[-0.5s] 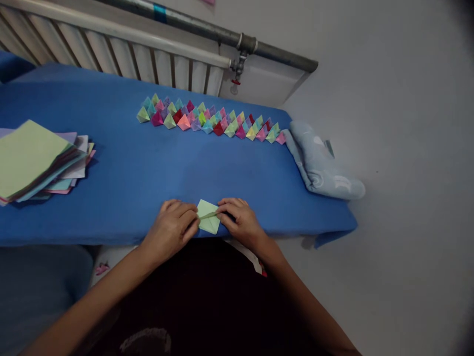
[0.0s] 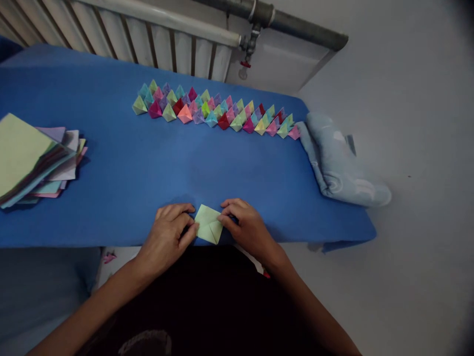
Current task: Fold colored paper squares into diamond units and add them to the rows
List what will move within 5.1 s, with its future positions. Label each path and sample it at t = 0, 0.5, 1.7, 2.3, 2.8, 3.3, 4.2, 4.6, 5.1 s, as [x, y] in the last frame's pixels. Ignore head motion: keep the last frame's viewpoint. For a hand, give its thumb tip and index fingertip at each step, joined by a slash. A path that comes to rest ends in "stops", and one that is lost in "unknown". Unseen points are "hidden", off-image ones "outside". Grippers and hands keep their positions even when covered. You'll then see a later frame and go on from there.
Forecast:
left hand: [197, 222]/[194, 227] [198, 221]/[193, 228] [193, 228]/[212, 222] [202, 229]/[208, 224] [199, 231]/[203, 224] [197, 225]/[198, 225] [197, 220]/[194, 222] [190, 229]/[209, 223] [204, 220]/[205, 225]
right hand: [222, 214]/[221, 220] [220, 212]/[223, 219] [218, 212]/[224, 209] [227, 210]/[225, 206] [212, 223]/[207, 224] [208, 222]/[210, 224] [209, 219]/[201, 219] [207, 215]/[201, 213] [224, 203]/[217, 195]

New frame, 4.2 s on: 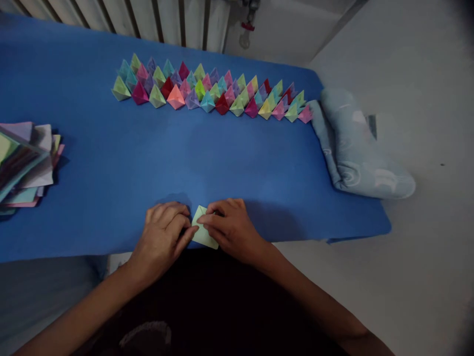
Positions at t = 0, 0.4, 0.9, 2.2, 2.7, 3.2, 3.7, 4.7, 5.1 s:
light green folded paper: [204, 227] [205, 228] [210, 228] [218, 193] [212, 205] [210, 204] [212, 215] [210, 213] [212, 210]
left hand: [193, 225]/[190, 226] [186, 236]/[207, 229] [201, 225]/[202, 230] [215, 203]/[212, 201] [205, 197]/[201, 205] [196, 203]/[202, 203] [196, 221]/[203, 216] [197, 220]/[204, 214] [198, 215]/[204, 214]
right hand: [207, 223]/[198, 223] [204, 219]/[198, 216] [223, 205]/[215, 197] [216, 195]/[207, 189] [212, 204]/[207, 206] [218, 201]/[210, 203] [227, 221]/[220, 217] [216, 220]/[211, 220] [222, 219]/[217, 217]

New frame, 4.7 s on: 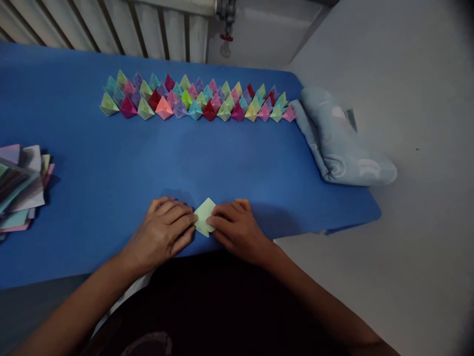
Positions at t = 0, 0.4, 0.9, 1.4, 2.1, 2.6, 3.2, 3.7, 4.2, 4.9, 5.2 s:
light green folded paper: [206, 218] [208, 214] [209, 210] [209, 210] [210, 209] [207, 207] [204, 210] [204, 210] [211, 210] [214, 210] [212, 193]
left hand: [193, 226]/[200, 220] [194, 220]/[200, 219] [196, 215]/[195, 217] [199, 211]/[194, 215] [200, 215]/[210, 214] [195, 220]/[207, 215] [182, 224]/[202, 215] [190, 229]/[208, 223] [208, 219]/[208, 218] [207, 212]/[207, 213] [202, 199]/[203, 202]
right hand: [212, 224]/[208, 224] [218, 222]/[214, 220] [224, 214]/[224, 218] [223, 212]/[225, 217] [223, 212]/[226, 217] [211, 216]/[202, 216] [207, 214]/[203, 216] [208, 211]/[203, 213] [231, 194]/[225, 196] [240, 198]/[234, 199] [233, 202]/[232, 201]

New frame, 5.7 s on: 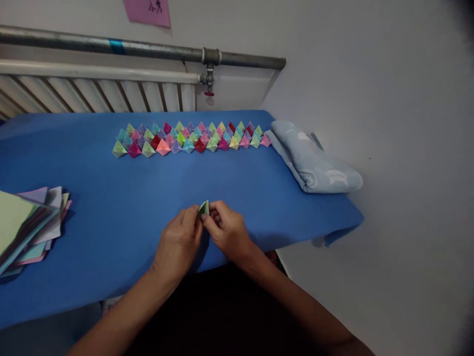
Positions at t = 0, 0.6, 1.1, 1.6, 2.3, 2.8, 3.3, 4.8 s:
light green folded paper: [204, 209] [200, 213] [197, 214] [196, 220] [197, 227] [197, 228] [197, 231] [193, 228]
left hand: [199, 217]/[201, 209] [195, 210]/[199, 207] [191, 208]/[188, 209] [193, 216]/[186, 208] [192, 225]/[190, 216] [195, 227]/[192, 217] [194, 224]/[191, 222] [190, 214]/[187, 221]
right hand: [204, 214]/[204, 214] [210, 209]/[202, 206] [211, 214]/[198, 214] [202, 216]/[201, 217] [199, 226]/[198, 229] [198, 227]/[196, 232] [196, 227]/[195, 233] [195, 232]/[196, 222]

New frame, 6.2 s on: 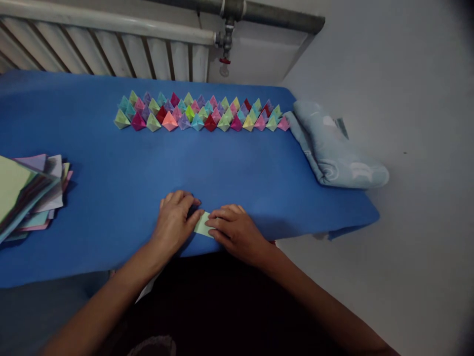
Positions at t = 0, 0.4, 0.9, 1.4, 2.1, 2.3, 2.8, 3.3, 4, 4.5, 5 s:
left hand: [200, 207]/[201, 205] [201, 221]/[215, 213] [200, 226]/[212, 223] [201, 231]/[212, 221] [202, 229]/[208, 226] [202, 228]/[207, 226] [202, 227]/[205, 225] [202, 227]/[207, 226] [202, 224]/[211, 216] [203, 217]/[205, 216] [204, 213]/[202, 214]
right hand: [210, 230]/[204, 226] [212, 231]/[204, 226] [221, 232]/[211, 228] [219, 228]/[213, 228] [218, 226]/[214, 223] [221, 223]/[215, 222] [221, 220]/[215, 224] [222, 220]/[215, 223] [218, 217]/[215, 219] stops

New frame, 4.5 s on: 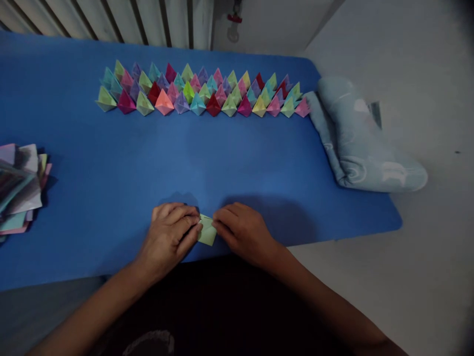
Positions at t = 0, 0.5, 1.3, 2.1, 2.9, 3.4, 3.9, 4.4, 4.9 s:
light green folded paper: [207, 229] [206, 229] [205, 230] [207, 229] [206, 231] [206, 232] [211, 208] [206, 221] [212, 213]
left hand: [199, 224]/[202, 221] [201, 219]/[198, 219] [199, 213]/[199, 216] [198, 241]/[213, 230] [198, 233]/[202, 229] [204, 221]/[210, 221] [206, 203]/[195, 206] [205, 225]/[209, 223] [206, 218]/[212, 215]
right hand: [214, 222]/[216, 225] [214, 220]/[216, 226] [214, 221]/[217, 226] [213, 219]/[215, 223] [220, 218]/[218, 224] [235, 213]/[233, 212] [221, 221]/[218, 216] [212, 224]/[221, 235] [218, 214]/[211, 211]

